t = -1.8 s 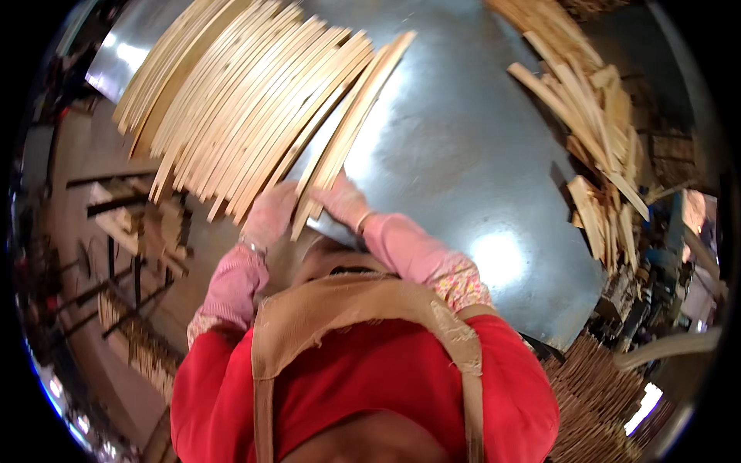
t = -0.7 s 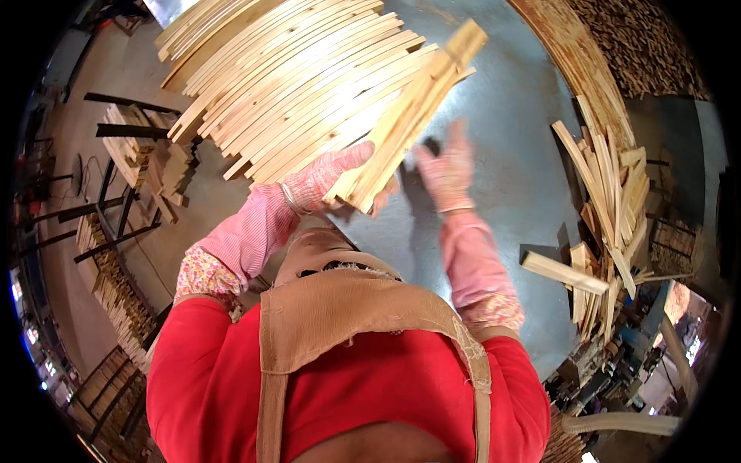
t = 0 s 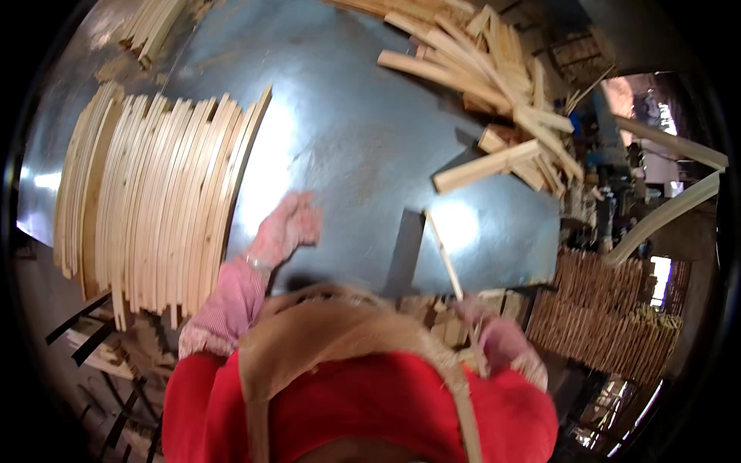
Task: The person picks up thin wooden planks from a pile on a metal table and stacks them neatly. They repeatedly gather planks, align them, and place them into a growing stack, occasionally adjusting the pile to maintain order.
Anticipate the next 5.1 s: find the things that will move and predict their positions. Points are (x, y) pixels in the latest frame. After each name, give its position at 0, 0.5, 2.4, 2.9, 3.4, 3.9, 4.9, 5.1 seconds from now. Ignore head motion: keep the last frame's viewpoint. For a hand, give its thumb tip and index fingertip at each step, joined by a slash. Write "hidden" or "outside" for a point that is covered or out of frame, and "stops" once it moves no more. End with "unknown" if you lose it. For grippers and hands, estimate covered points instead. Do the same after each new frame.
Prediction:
rough-edged wooden plank: (455, 287) (450, 298) (505, 323) (496, 291) (495, 296) hidden hidden hidden
pale wooden plank: (486, 166) (486, 166) (486, 166) (486, 166) (484, 150) (442, 177) (246, 179) (254, 189)
knotty wooden plank: hidden hidden (499, 154) (499, 154) (499, 154) (492, 155) (382, 107) (334, 133)
left hand: (295, 195)/(314, 199) (324, 192)/(331, 194) (426, 247)/(417, 252) (429, 246)/(420, 252) (439, 191)/(440, 157) (409, 240)/(399, 237) (232, 271)/(205, 253) (242, 265)/(204, 250)
right hand: (450, 303)/(452, 305) (439, 324)/(440, 329) (497, 317)/(494, 324) (484, 291)/(477, 293) (457, 314)/(455, 311) (502, 168)/(506, 152) (369, 115)/(398, 114) (321, 146)/(320, 147)

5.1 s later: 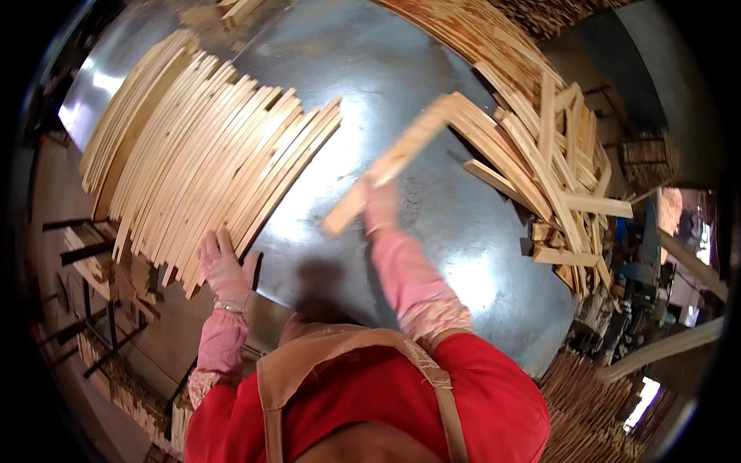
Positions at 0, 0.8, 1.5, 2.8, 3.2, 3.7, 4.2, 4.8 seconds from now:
pale wooden plank: hidden (514, 150) (385, 184) (296, 207) hidden hidden hidden hidden
orange-toned wooden plank: (500, 150) (500, 150) (469, 180) (424, 225) (387, 231) (308, 207) (308, 207) hidden
tan wooden plank: (565, 257) (565, 257) (565, 257) (565, 257) (501, 314) (460, 280) (352, 225) (306, 211)
tan wooden plank: (501, 185) (501, 185) (501, 185) (501, 185) (501, 185) (501, 185) (439, 217) (326, 180)
left hand: (251, 256)/(220, 228) (387, 235)/(383, 218) (366, 227)/(363, 229) (309, 259)/(304, 228) (348, 262)/(340, 252) (378, 282)/(376, 250) (326, 260)/(326, 252) (317, 252)/(309, 231)
right hand: (370, 175)/(369, 174) (521, 187)/(530, 185) (469, 199)/(488, 191) (422, 288)/(445, 276) (477, 303)/(490, 312) (421, 286)/(422, 270) (439, 232)/(448, 218) (314, 184)/(320, 174)

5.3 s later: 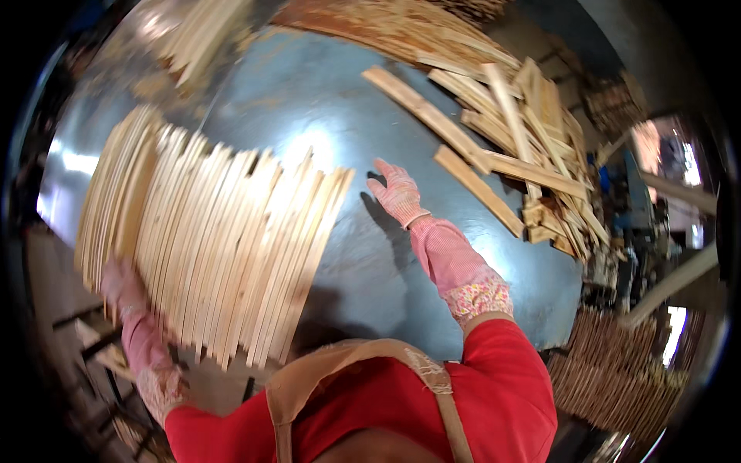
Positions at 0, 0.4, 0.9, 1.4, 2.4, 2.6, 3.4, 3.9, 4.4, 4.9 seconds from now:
tan wooden plank: (428, 117) (417, 122) (364, 174) (326, 232) hidden hidden hidden hidden hidden hidden
pale wooden plank: (533, 174) (533, 174) (520, 167) (348, 225) (325, 243) (325, 243) (325, 243) hidden hidden hidden
orange-toned wooden plank: (479, 190) (479, 190) (479, 190) (479, 190) (479, 190) (483, 194) (350, 235) (206, 204) hidden hidden
pale wooden plank: hidden hidden hidden hidden (504, 134) (504, 134) (444, 216) (329, 252) (321, 257) hidden
left hand: (125, 259)/(111, 248) (273, 205)/(253, 179) (379, 229)/(374, 217) (324, 317)/(308, 297) (101, 293)/(98, 296) (166, 301)/(152, 288) (346, 300)/(327, 277) (189, 276)/(179, 261) (216, 157)/(202, 133) (378, 75)/(384, 52)
right hand: (371, 183)/(380, 161) (439, 160)/(446, 142) (477, 162)/(481, 149) (344, 182)/(348, 183) (373, 252)/(379, 228) (464, 219)/(473, 193) (440, 212)/(447, 203) (320, 260)/(333, 238) (443, 148)/(465, 134) (482, 166)/(500, 144)

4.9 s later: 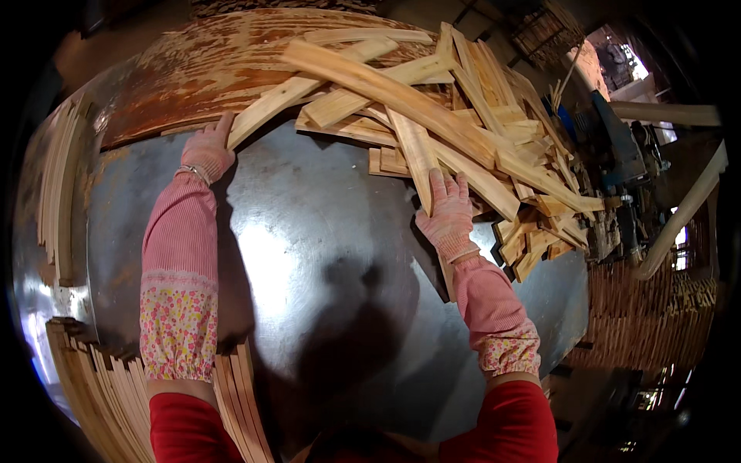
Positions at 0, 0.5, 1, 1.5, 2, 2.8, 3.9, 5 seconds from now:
streaked wooden plank: (426, 191) (444, 328) (492, 411) (406, 382) (329, 454) hidden hidden hidden
pale wooden plank: (303, 84) (356, 183) (450, 362) (430, 416) (271, 443) hidden hidden hidden
orange-toned wooden plank: (396, 97) (396, 97) (396, 97) (337, 260) (286, 384) hidden hidden hidden
pale wooden plank: hidden (476, 210) (476, 210) (476, 210) (476, 210) (385, 229) hidden hidden
pale wooden plank: hidden hidden (504, 290) (504, 290) (504, 290) (505, 264) hidden hidden
light brown wooden plank: hidden hidden (480, 344) (480, 344) (480, 344) (480, 344) (480, 344) (424, 342)
light brown wooden plank: hidden hidden (488, 333) (488, 333) (488, 333) (488, 333) (490, 317) (408, 344)
left hand: (229, 153)/(226, 115) (234, 268)/(250, 213) (369, 433)/(363, 382) outside/(372, 438) outside (413, 390)/(398, 370) (303, 421)/(275, 414) (414, 383)/(408, 362)
right hand: (422, 214)/(436, 170) (422, 348)/(440, 303) (470, 425)/(492, 398) (384, 355)/(398, 295) (302, 426)/(320, 385) (490, 333)/(503, 308) (495, 331)/(511, 324) (428, 356)/(416, 346)

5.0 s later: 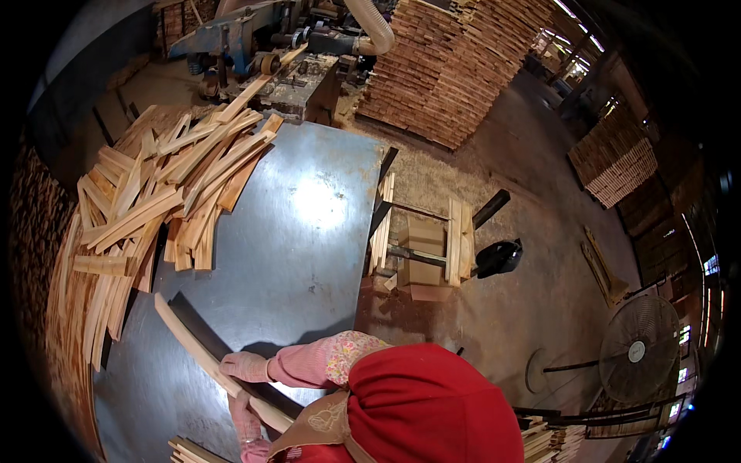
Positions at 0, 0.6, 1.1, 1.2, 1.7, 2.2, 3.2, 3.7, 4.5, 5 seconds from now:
light brown wooden plank: (214, 365) (232, 452) (229, 462) (229, 462) hidden hidden hidden hidden hidden hidden
light brown wooden plank: (222, 370) (235, 411) (232, 455) (232, 455) hidden hidden hidden hidden hidden hidden
small bunch of wooden planks: hidden hidden (125, 289) (125, 289) (140, 283) (203, 332) (225, 462) outside outside outside
left hand: (242, 390)/(239, 377) outside outside outside (241, 441)/(227, 438) (223, 403)/(209, 396) outside outside outside outside
right hand: (222, 370)/(224, 368) (240, 421)/(239, 414) (216, 394)/(205, 377) (180, 334)/(184, 315) (156, 297)/(147, 285) (214, 357)/(215, 349) (240, 444)/(251, 449) outside (252, 445)/(241, 423) (249, 438)/(241, 414)

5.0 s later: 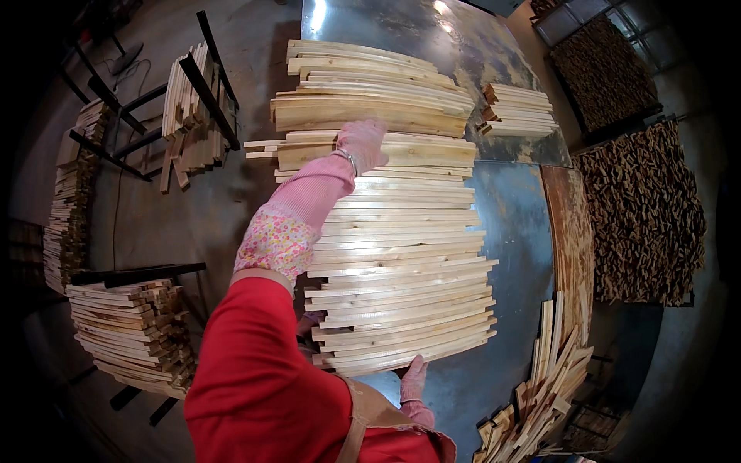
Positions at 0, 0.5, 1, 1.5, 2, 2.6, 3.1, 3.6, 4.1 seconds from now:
row of aligned wooden planks: (394, 266) (394, 266) (394, 266) (379, 270) (410, 307) (430, 315) (450, 315) (584, 274) (523, 298)
small bunch of wooden planks: (377, 153) (391, 125) (374, 126) stops
left hand: (385, 157)/(378, 132) (383, 131)/(385, 114) (339, 204)/(340, 169) (272, 154)/(267, 154) (276, 251)/(278, 271) (394, 217)/(394, 203) (412, 221)/(413, 221) (501, 117)/(509, 120) (447, 170)/(461, 153)
right hand: (420, 355)/(423, 354) (414, 356)/(420, 354) (413, 354)/(426, 352) (410, 349)/(429, 344) (437, 365)/(444, 357) (484, 363)/(479, 353) (495, 374)/(480, 355) (578, 409)/(587, 372) (558, 401)/(552, 371)

